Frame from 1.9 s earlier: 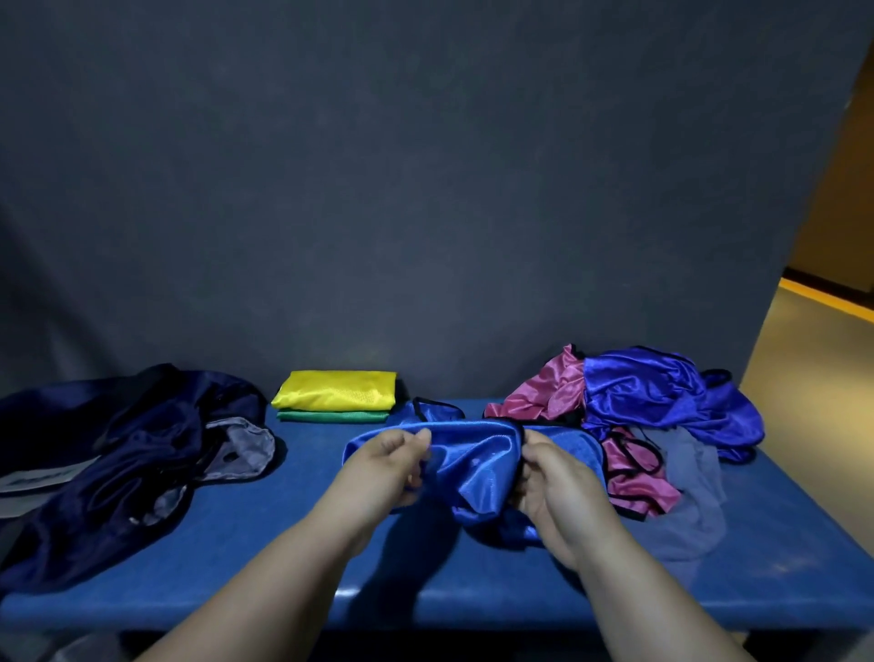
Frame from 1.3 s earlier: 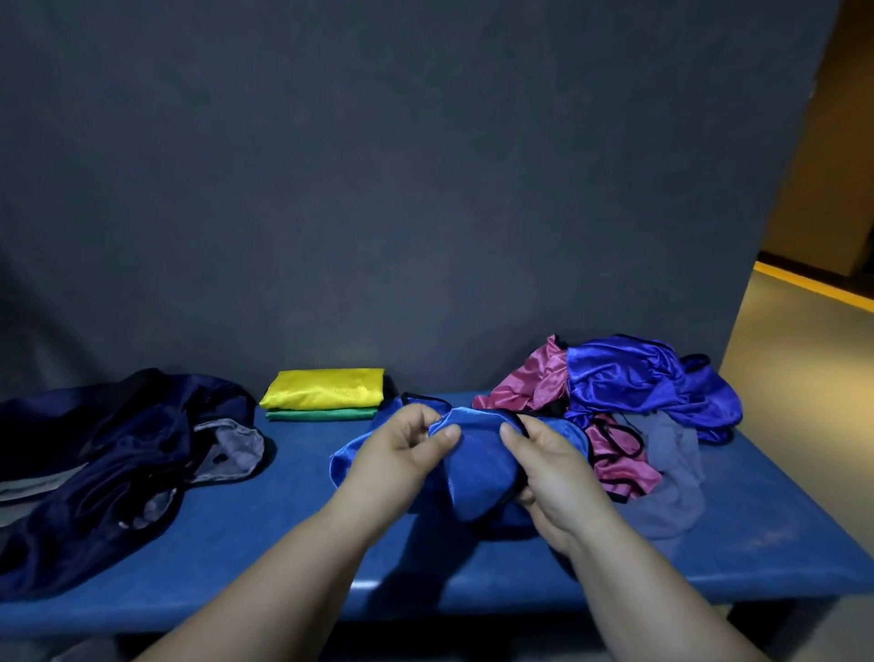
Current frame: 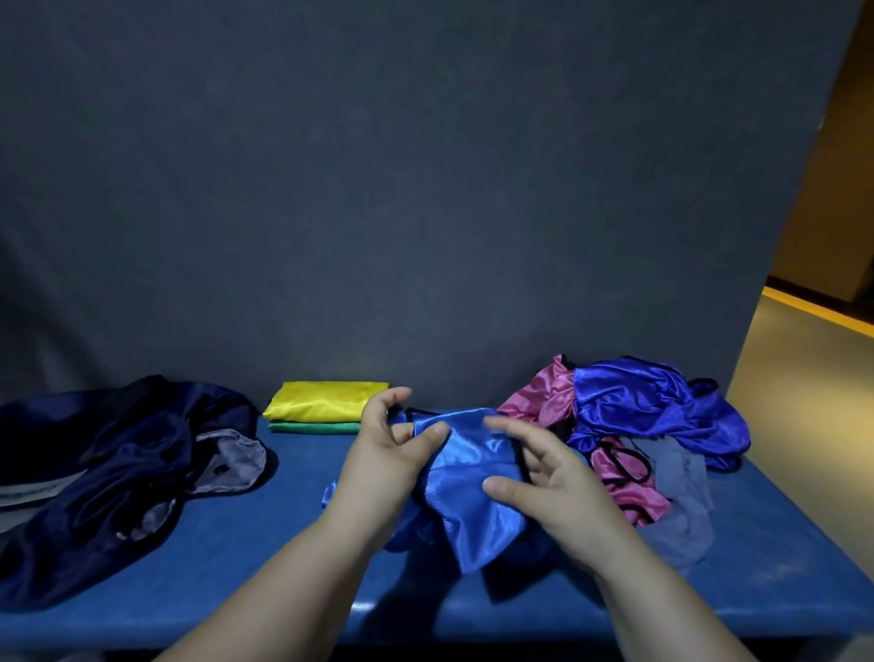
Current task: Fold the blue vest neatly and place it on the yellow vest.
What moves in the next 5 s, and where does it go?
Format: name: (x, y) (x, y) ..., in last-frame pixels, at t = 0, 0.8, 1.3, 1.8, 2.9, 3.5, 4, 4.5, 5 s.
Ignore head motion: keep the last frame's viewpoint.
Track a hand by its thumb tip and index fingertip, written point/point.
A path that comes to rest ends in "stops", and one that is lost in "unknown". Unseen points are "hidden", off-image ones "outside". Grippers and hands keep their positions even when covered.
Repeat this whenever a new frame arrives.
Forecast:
blue satin vest with black trim: (464, 491) (506, 493) (495, 487) (503, 484) (481, 524) (493, 514) (491, 495) (483, 530) (500, 538)
left hand: (446, 424)/(420, 389) (504, 493)/(471, 492) (446, 481)/(453, 474) (383, 428)/(389, 430) (462, 447)/(458, 440) (417, 459)/(423, 456) (410, 420)/(383, 429) (455, 468)/(467, 427) (495, 469)/(476, 432)
right hand: (481, 490)/(482, 416) (538, 430)/(535, 429) (593, 401)/(580, 406) (628, 396)/(615, 400) (468, 488)/(474, 443) (510, 461)/(521, 454) (548, 430)/(562, 435) (481, 470)/(484, 449) (494, 446)/(480, 476)

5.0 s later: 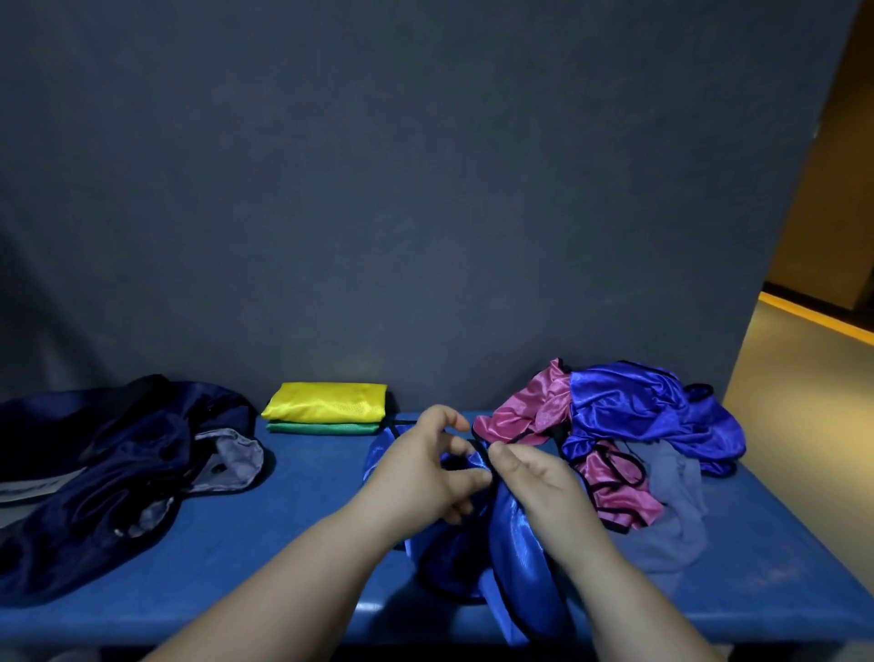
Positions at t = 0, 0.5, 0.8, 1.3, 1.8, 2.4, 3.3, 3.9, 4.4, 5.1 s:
blue satin vest with black trim: (492, 539) (496, 532) (492, 528) (492, 525) (491, 519) (486, 529) (492, 522) (492, 524) (446, 455) (330, 362)
left hand: (489, 471)/(470, 433) (498, 508)/(489, 451) (498, 490)/(467, 450) (476, 453)/(444, 416) (473, 449)/(457, 386) (453, 433)/(444, 432) (443, 442)/(452, 440) (499, 476)/(491, 456) (425, 376)/(435, 353) outside
right hand: (486, 447)/(473, 477) (496, 435)/(485, 441) (513, 425)/(497, 445) (519, 426)/(494, 424) (542, 414)/(519, 446) (496, 446)/(519, 456) (533, 426)/(546, 403) (504, 464)/(528, 415) (470, 373)/(480, 356) outside

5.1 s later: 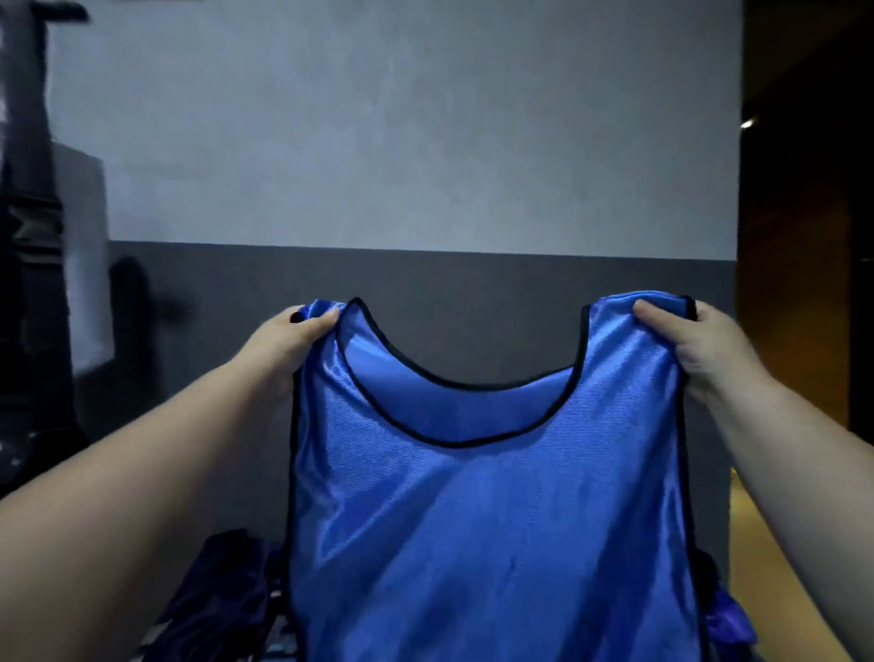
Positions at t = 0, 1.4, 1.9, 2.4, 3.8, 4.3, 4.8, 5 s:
blue satin vest with black trim: (492, 525) (442, 510) (469, 503) (493, 507) (460, 520) (466, 515) (471, 519) (475, 524)
left hand: (343, 307)/(344, 310) (431, 354)/(431, 380) (444, 348)/(474, 380) (438, 375)/(434, 370) (431, 356)/(429, 362) (419, 359)/(413, 337) (424, 378)/(432, 344) (431, 380)/(426, 336)
right hand: (632, 301)/(633, 302) (505, 380)/(477, 371) (446, 380)/(460, 383) (448, 396)/(471, 385) (472, 385)/(486, 384) (480, 365)/(473, 358) (466, 374)/(472, 362) (462, 402)/(458, 373)

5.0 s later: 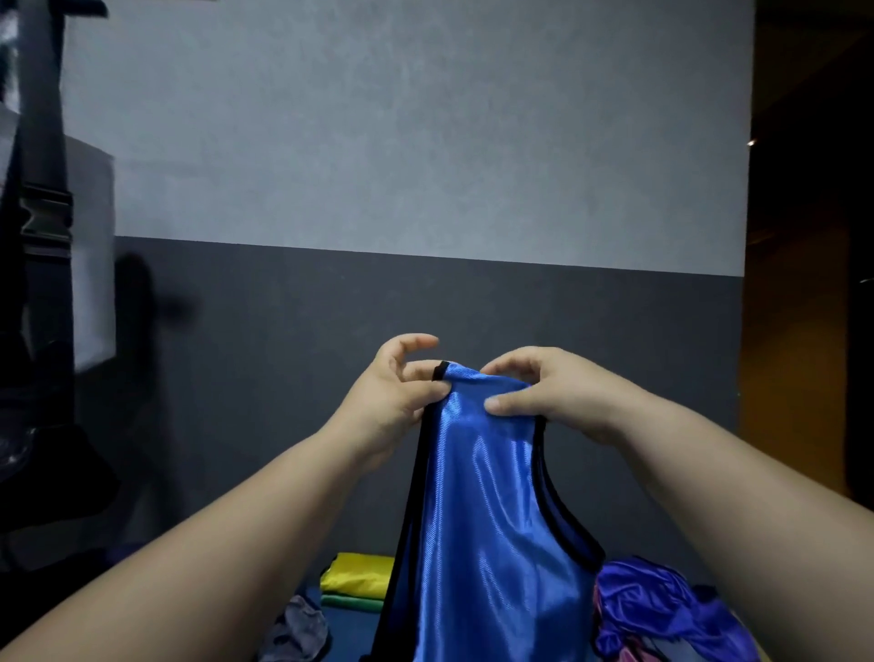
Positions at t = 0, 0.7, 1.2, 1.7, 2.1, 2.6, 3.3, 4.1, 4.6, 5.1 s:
blue satin vest with black trim: (489, 539) (526, 543) (491, 553) (549, 535) (541, 536) (519, 534) (565, 535) (567, 539) (591, 533) (577, 544)
left hand: (445, 389)/(442, 344) (489, 416)/(476, 413) (526, 430)/(496, 410) (506, 494)/(496, 455) (496, 484)/(478, 467) (464, 490)/(457, 473) (470, 539)/(508, 549) (476, 527)/(504, 526) (542, 534)/(523, 533) (482, 512)/(484, 532)
right hand: (478, 413)/(473, 382) (511, 389)/(503, 392) (482, 335)/(519, 380) (507, 292)/(549, 326) (520, 290)/(560, 326) (529, 283)/(569, 321) (530, 280)/(574, 319) (539, 276)/(579, 319) (536, 261)/(577, 308) (586, 263)/(622, 314)

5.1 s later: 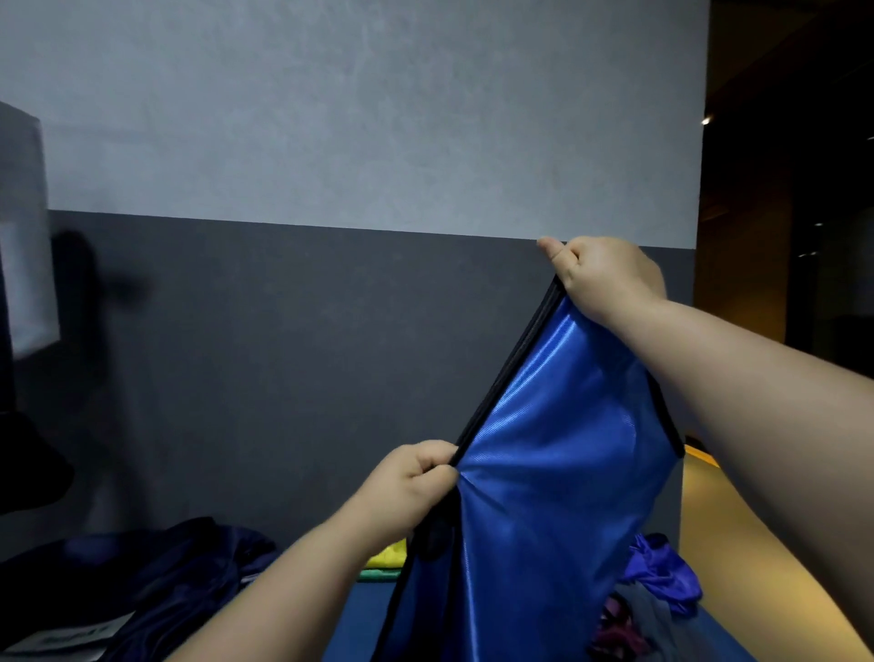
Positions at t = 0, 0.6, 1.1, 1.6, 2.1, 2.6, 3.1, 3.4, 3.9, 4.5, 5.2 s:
blue satin vest with black trim: (539, 498) (488, 507) (474, 510) (431, 541) (438, 538) (425, 549) (427, 553) (422, 572) (370, 559) (488, 657) outside
left hand: (451, 475)/(453, 493) (417, 447)/(417, 429) (411, 450)/(405, 442) (438, 444)/(437, 438) (440, 443)/(408, 425) (422, 445)/(393, 430) (425, 462)/(398, 439) (417, 459)/(378, 436) (365, 512)/(365, 475) (389, 655)/(390, 651) outside
right hand: (547, 233)/(581, 282) (542, 290)/(585, 325) (552, 305)/(593, 334) (447, 446)/(449, 431) (427, 450)/(430, 444) (416, 465)/(425, 448) (422, 441)/(424, 448) (399, 438)/(407, 444) (417, 377)/(424, 391) (552, 561)/(565, 575) (587, 592)/(587, 596)

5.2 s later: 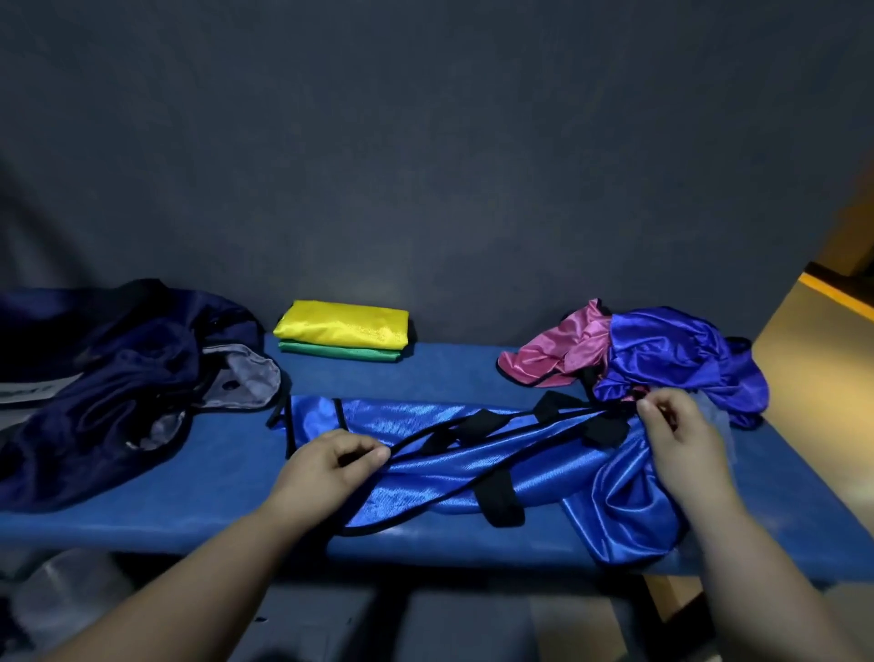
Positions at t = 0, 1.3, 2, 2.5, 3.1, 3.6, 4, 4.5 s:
left hand: (388, 455)/(388, 458) (366, 417)/(370, 419) (344, 444)/(386, 455) (387, 484)/(387, 463) (389, 481)/(394, 460) (369, 437)/(369, 450) (356, 412)/(368, 406) (370, 467)/(388, 465)
right hand: (640, 404)/(639, 408) (626, 400)/(632, 422) stops

